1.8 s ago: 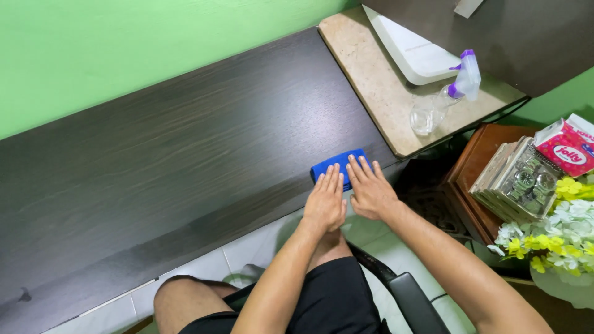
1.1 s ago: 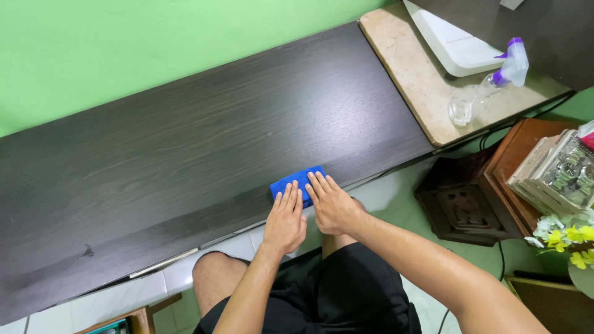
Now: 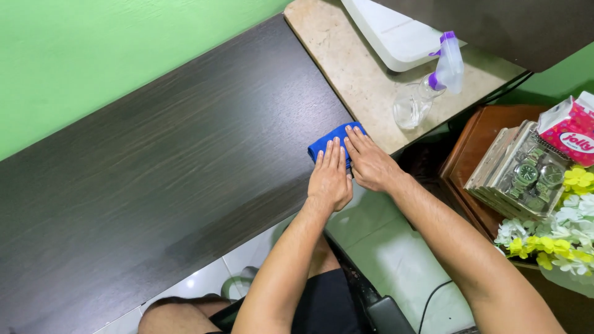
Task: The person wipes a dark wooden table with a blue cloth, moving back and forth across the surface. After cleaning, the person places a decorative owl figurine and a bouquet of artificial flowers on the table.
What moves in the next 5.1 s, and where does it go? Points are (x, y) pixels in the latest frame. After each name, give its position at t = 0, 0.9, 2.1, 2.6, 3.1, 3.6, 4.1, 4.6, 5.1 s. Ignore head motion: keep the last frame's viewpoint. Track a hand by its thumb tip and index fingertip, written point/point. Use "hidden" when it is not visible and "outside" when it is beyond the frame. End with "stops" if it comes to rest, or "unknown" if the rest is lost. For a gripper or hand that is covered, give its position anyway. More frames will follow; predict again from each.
blue folded cloth: (337, 145) (246, 197) (317, 162) (191, 234) (173, 245) (219, 217) (138, 263) (86, 297) (141, 269)
left hand: (349, 178)/(342, 149) (255, 230)/(245, 202) (323, 196)/(319, 164) (193, 268)/(190, 237) (188, 269)/(177, 240) (233, 247)/(219, 218) (151, 290)/(137, 261) (101, 318)/(88, 294) (170, 287)/(147, 265)
right hand: (355, 166)/(345, 138) (259, 227)/(251, 193) (330, 181)/(323, 157) (210, 257)/(193, 232) (194, 268)/(178, 240) (249, 236)/(223, 215) (171, 290)/(141, 265) (130, 317)/(94, 295) (186, 293)/(149, 272)

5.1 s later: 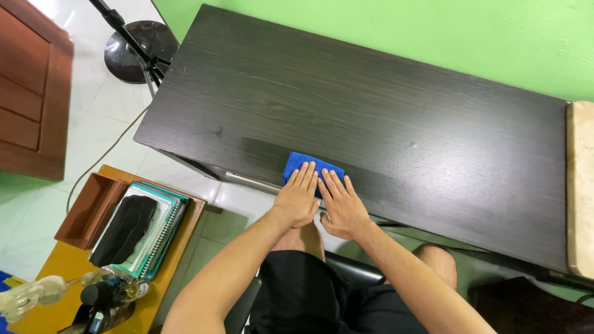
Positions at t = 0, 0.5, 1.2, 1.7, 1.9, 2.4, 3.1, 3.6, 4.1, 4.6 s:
blue folded cloth: (314, 173) (282, 160) (180, 126) (171, 126) (195, 134) (280, 159) (231, 142) (171, 119) (210, 131) (322, 163)
left hand: (319, 204)/(316, 174) (282, 187)/(279, 157) (175, 152)/(175, 122) (171, 150)/(169, 121) (193, 158)/(192, 130) (279, 182)/(280, 154) (227, 167)/(226, 137) (168, 139)/(166, 115) (209, 152)/(206, 128) (325, 181)/(321, 157)
right hand: (325, 218)/(318, 181) (288, 203)/(281, 165) (185, 161)/(178, 130) (181, 155)/(172, 130) (205, 166)/(196, 140) (295, 195)/(282, 166) (240, 174)/(230, 148) (178, 145)/(169, 121) (224, 164)/(210, 138) (339, 195)/(324, 166)

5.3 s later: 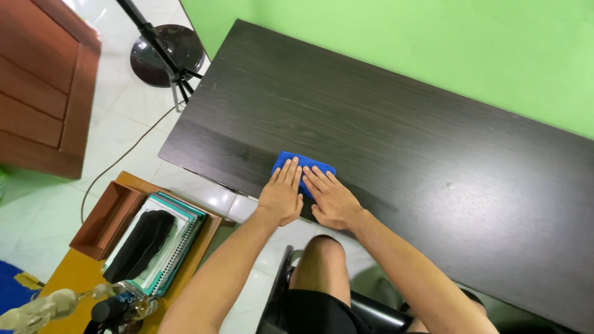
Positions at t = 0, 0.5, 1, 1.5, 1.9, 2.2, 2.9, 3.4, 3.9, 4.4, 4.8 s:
blue folded cloth: (303, 173) (221, 140) (197, 130) (277, 157) (370, 191) (391, 200) (252, 139) (203, 123) (274, 151) (421, 209) (452, 226)
left hand: (301, 197)/(298, 168) (216, 159)/(215, 134) (196, 149)/(193, 126) (274, 177)/(273, 151) (370, 213)/(368, 184) (383, 224)/(388, 194) (248, 162)/(247, 133) (203, 143)/(197, 117) (274, 175)/(269, 145) (424, 237)/(419, 204) (444, 253)/(449, 221)
right hand: (314, 209)/(304, 178) (231, 169)/(220, 144) (207, 162)/(198, 135) (290, 193)/(277, 162) (385, 227)/(373, 196) (399, 237)/(391, 203) (260, 167)/(251, 142) (211, 147)/(202, 124) (286, 181)/(275, 151) (432, 242)/(423, 210) (454, 255)/(455, 224)

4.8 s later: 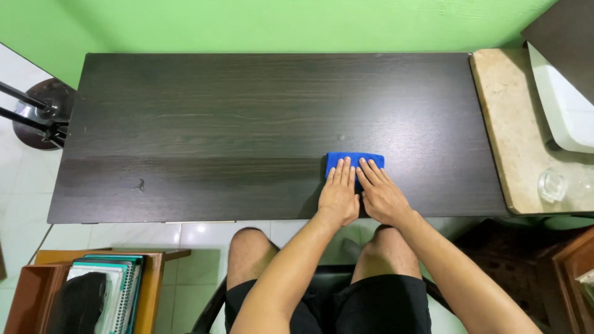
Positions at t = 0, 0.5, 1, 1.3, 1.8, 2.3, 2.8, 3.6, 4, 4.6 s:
blue folded cloth: (355, 172) (252, 192) (315, 188) (406, 186) (371, 175) (304, 178) (388, 169) (426, 179) (349, 193) (372, 188)
left hand: (357, 198)/(352, 169) (250, 225)/(249, 193) (317, 221)/(313, 188) (408, 223)/(409, 190) (361, 207)/(368, 177) (298, 210)/(303, 182) (385, 203)/(389, 173) (414, 212)/(424, 184) (332, 224)/(343, 197) (370, 203)/(366, 194)
right hand: (366, 196)/(357, 169) (259, 224)/(254, 192) (328, 216)/(321, 187) (422, 215)/(416, 184) (375, 201)/(373, 173) (309, 209)/(310, 179) (395, 196)/(395, 169) (424, 208)/(428, 181) (351, 228)/(351, 194) (392, 197)/(388, 193)

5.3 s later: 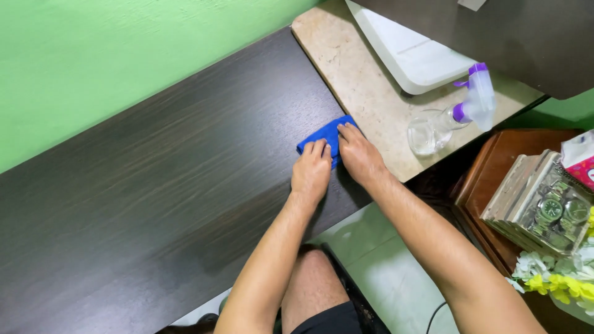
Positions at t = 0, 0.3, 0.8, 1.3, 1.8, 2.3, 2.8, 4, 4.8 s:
blue folded cloth: (329, 141) (320, 129) (360, 187) (352, 177) (321, 125) (332, 172) (326, 198) (315, 129) (349, 179)
left hand: (329, 161)/(327, 147) (323, 151)/(319, 138) (360, 211)/(360, 199) (345, 191)/(347, 180) (317, 145)/(320, 130) (314, 187)/(325, 169) (327, 245)/(333, 225) (318, 172)/(313, 143) (354, 218)/(349, 188)
right hand: (345, 142)/(340, 135) (336, 129)/(331, 124) (381, 194)/(375, 187) (370, 181)/(360, 168) (338, 130)/(325, 117) (344, 202)/(339, 172) (346, 213)/(334, 188) (334, 162)/(328, 132) (356, 207)/(357, 178)

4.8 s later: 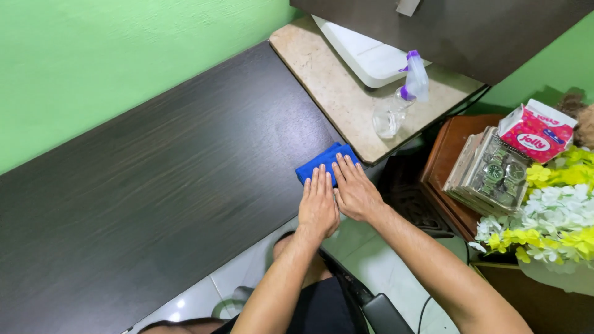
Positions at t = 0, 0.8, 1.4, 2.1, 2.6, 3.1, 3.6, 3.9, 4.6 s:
blue folded cloth: (328, 167) (289, 111) (321, 176) (294, 187) (257, 122) (245, 101) (283, 161) (307, 174) (325, 87)
left hand: (334, 202)/(328, 175) (297, 151)/(290, 121) (326, 217)/(323, 184) (306, 221)/(294, 193) (268, 155)/(258, 130) (253, 136)/(244, 111) (294, 200)/(284, 170) (316, 212)/(307, 182) (315, 130)/(320, 94)
right hand: (335, 192)/(334, 165) (301, 136)/(295, 111) (332, 208)/(327, 178) (309, 216)/(305, 186) (268, 145)/(264, 122) (255, 128)/(251, 102) (297, 192)/(290, 163) (318, 202)/(316, 174) (342, 89)/(330, 78)

